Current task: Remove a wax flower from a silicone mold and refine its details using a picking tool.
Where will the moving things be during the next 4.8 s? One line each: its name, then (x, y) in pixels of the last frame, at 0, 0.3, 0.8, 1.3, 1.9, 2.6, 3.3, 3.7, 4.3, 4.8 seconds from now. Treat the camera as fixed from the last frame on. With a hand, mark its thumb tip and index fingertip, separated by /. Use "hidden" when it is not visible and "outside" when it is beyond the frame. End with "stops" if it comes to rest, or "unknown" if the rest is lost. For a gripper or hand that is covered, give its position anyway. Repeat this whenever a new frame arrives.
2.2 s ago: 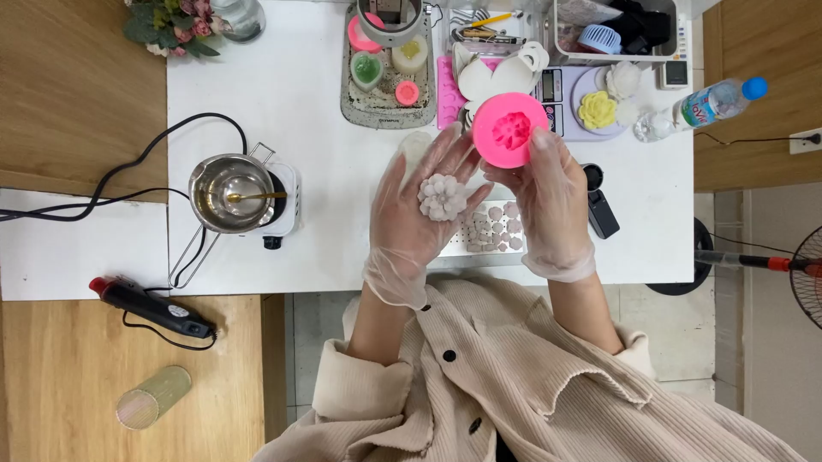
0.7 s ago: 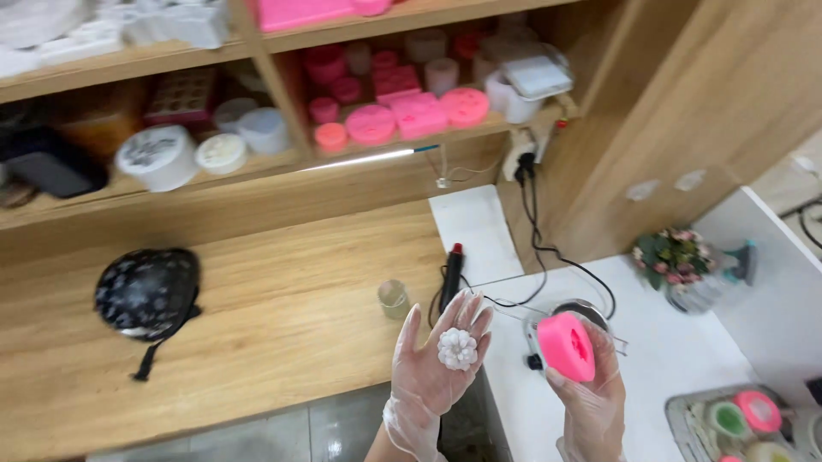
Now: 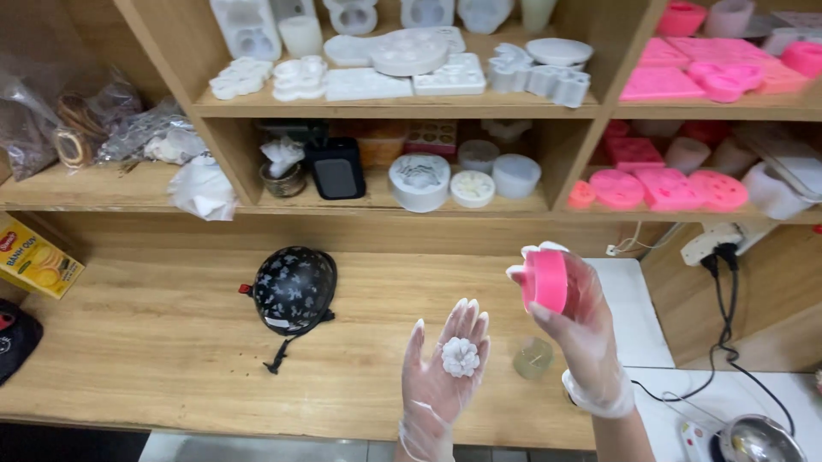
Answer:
round pink silicone mold: (545, 282) (456, 139) outside (450, 20) hidden hidden hidden hidden hidden hidden
small white wax flower: (460, 357) (362, 339) (354, 326) (417, 276) outside outside hidden outside outside outside
left hand: (417, 323)/(462, 302) (325, 310)/(368, 291) (329, 293)/(371, 285) (394, 226)/(452, 227) outside outside outside outside outside outside
right hand: (534, 312)/(546, 254) (439, 174)/(459, 102) (463, 18)/outside unknown

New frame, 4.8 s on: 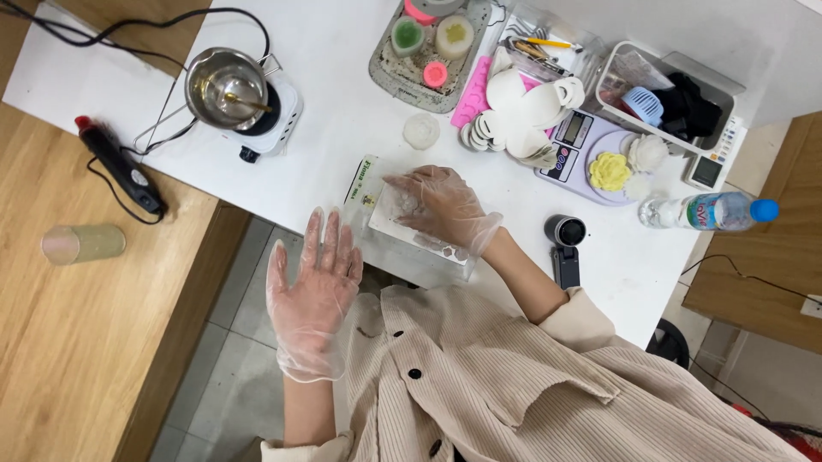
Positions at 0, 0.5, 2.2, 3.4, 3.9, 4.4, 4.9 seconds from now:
small white wax flower: (405, 200) (393, 205) (407, 220) stops
left hand: (278, 246)/(317, 215) (295, 222)/(332, 194) unknown
right hand: (402, 224)/(389, 174) (391, 225)/(371, 185) (498, 261)/(526, 211) (615, 268)/(653, 241) (600, 256)/(635, 226) (622, 199)/(659, 176) (586, 189)/(643, 179)

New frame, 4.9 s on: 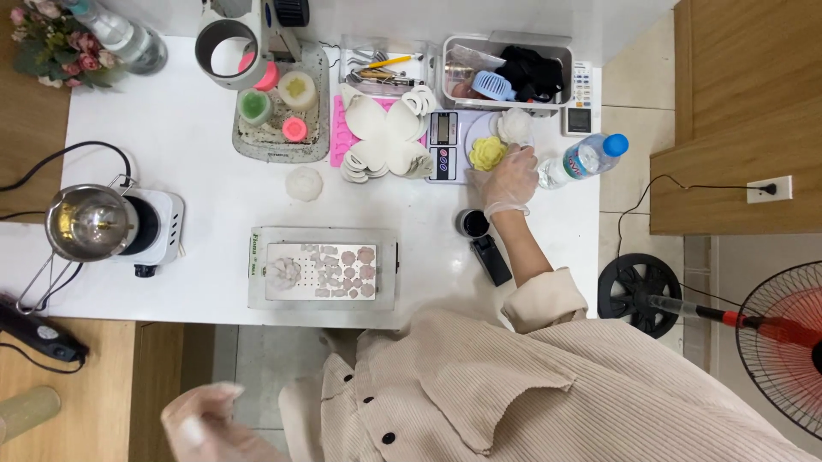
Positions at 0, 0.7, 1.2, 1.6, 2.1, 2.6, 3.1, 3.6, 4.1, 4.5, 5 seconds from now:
small white wax flower: (284, 272) (275, 271) (257, 259) (233, 248) (244, 223) (293, 173) (300, 133) (297, 132) (292, 137) (460, 156) (476, 167)
yellow wax flower: (487, 153) (480, 150) (482, 155) (482, 154) (474, 155) (485, 164) (512, 240) (503, 239) (519, 251) (546, 263) (604, 270)
left hand: (189, 414)/(223, 408) (302, 277)/(241, 254) (281, 264)/(244, 240) (253, 253)/(223, 232) (234, 220)/(237, 204) (297, 169)/(296, 161) (298, 128)/(296, 129) (297, 130)/(289, 130) (281, 134)/(279, 131) (458, 156)/(461, 148) (478, 167)/(467, 145)
right hand: (468, 175)/(511, 148) (456, 172)/(502, 148) (461, 168)/(509, 152) (465, 169)/(500, 138) (455, 174)/(504, 143) (467, 183)/(511, 152) (480, 244)/(540, 228) (471, 242)/(536, 229) (487, 251)/(559, 237) (513, 263)/(585, 250) (568, 274)/(634, 256)

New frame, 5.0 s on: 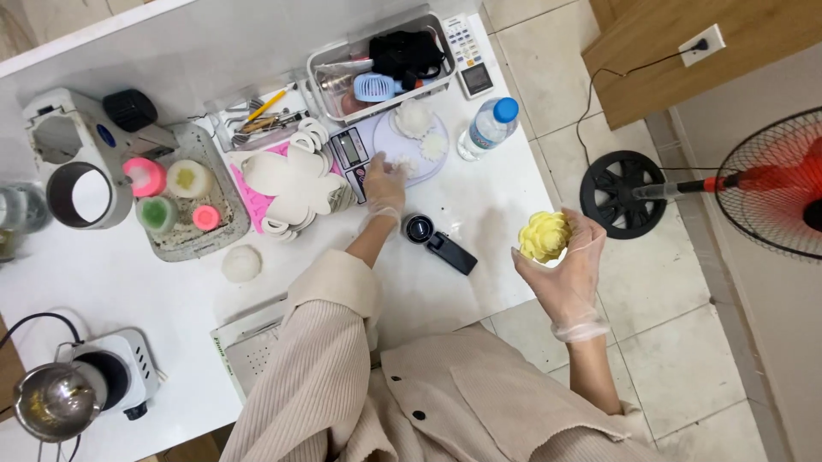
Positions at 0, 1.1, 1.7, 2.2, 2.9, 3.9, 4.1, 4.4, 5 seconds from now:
small white wax flower: (402, 168) hidden (411, 149) stops
yellow wax flower: (545, 236) (542, 214) (541, 212) (539, 212) (524, 210) (339, 301) (253, 429) outside outside
large white wax rose: (414, 118) (415, 121) (371, 138) (373, 144) (388, 140) (385, 121) stops
left hand: (403, 168)/(383, 152) (434, 128)/(428, 94) (406, 147)/(394, 116) (403, 149)/(380, 123) (405, 146)/(369, 121) outside outside/(167, 459) outside/(125, 417) outside/(75, 421)
right hand: (515, 254)/(568, 209) (517, 236)/(563, 182) (514, 235)/(560, 179) (513, 236)/(558, 181) (498, 235)/(539, 175) (337, 327)/(330, 256) (270, 453)/(216, 383) outside (235, 118)/(244, 99)

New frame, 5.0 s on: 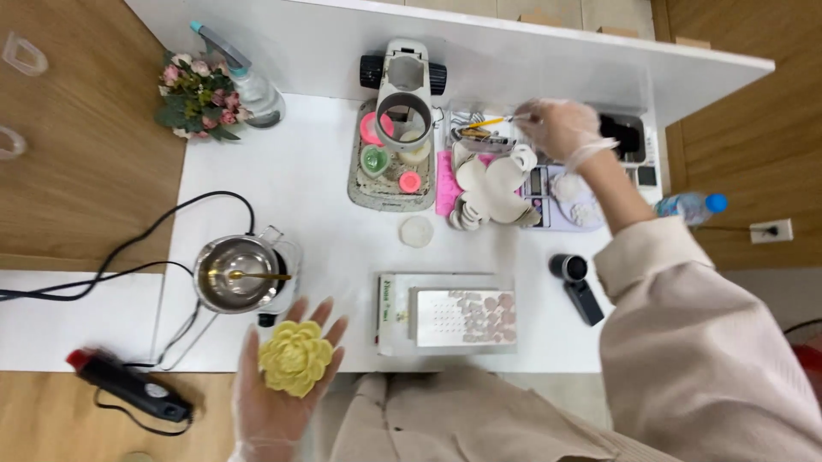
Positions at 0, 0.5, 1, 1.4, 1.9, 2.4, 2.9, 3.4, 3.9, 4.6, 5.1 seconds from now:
yellow wax flower: (295, 357) (321, 422) (309, 403) (287, 331) (264, 280) (225, 287) (215, 290) (224, 289) stops
wooden-handled picking tool: hidden (459, 137) (480, 104) (631, 98) (436, 263) (270, 323) (252, 320) (242, 316) (249, 312) stops
left hand: (249, 326)/(303, 298) (277, 401)/(322, 357) (261, 398)/(306, 350) (240, 327)/(280, 298) (234, 267)/(270, 253) (186, 278)/(228, 255) (175, 278)/(224, 257) (179, 273)/(236, 255) (176, 274)/(235, 254) (178, 275)/(238, 255) (185, 276)/(238, 257)
right hand: (515, 127)/(519, 118) (472, 137)/(468, 135) (480, 118)/(487, 101) (609, 106)/(625, 95) (444, 270)/(434, 254) (292, 331)/(291, 307) (258, 324)/(270, 305) (243, 320)/(259, 300) (250, 314)/(267, 298) stops

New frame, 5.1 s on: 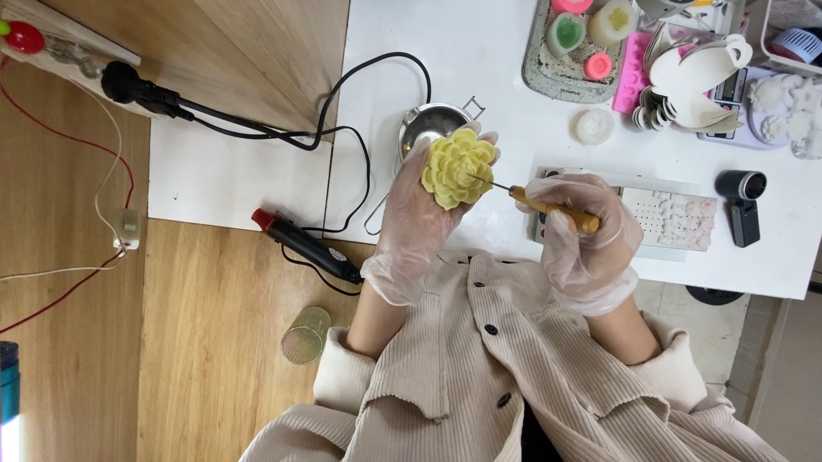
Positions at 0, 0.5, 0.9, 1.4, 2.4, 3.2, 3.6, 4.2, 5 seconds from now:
yellow wax flower: (457, 168) (434, 163) (450, 160) (452, 159) (453, 161) (452, 161) (453, 163) (449, 154) (444, 154)
wooden-handled picking tool: (537, 204) (512, 195) (510, 188) (505, 186) (502, 181) (498, 181) (500, 182) (510, 178) (503, 179)
left hand: (419, 142)/(474, 130) (406, 155)/(424, 139) (415, 137)/(448, 131) (418, 136)/(445, 133) (421, 136)/(453, 132) (420, 136)/(446, 134) (422, 136)/(456, 135) (420, 130)/(443, 130) (417, 130)/(433, 128)
right hand: (555, 205)/(555, 190) (507, 209)/(516, 186) (503, 197)/(516, 180) (495, 185)/(516, 189) (493, 185)/(507, 178) (489, 182)/(509, 182) (488, 186)/(502, 177) (504, 189)/(516, 169) (499, 182)/(511, 180)

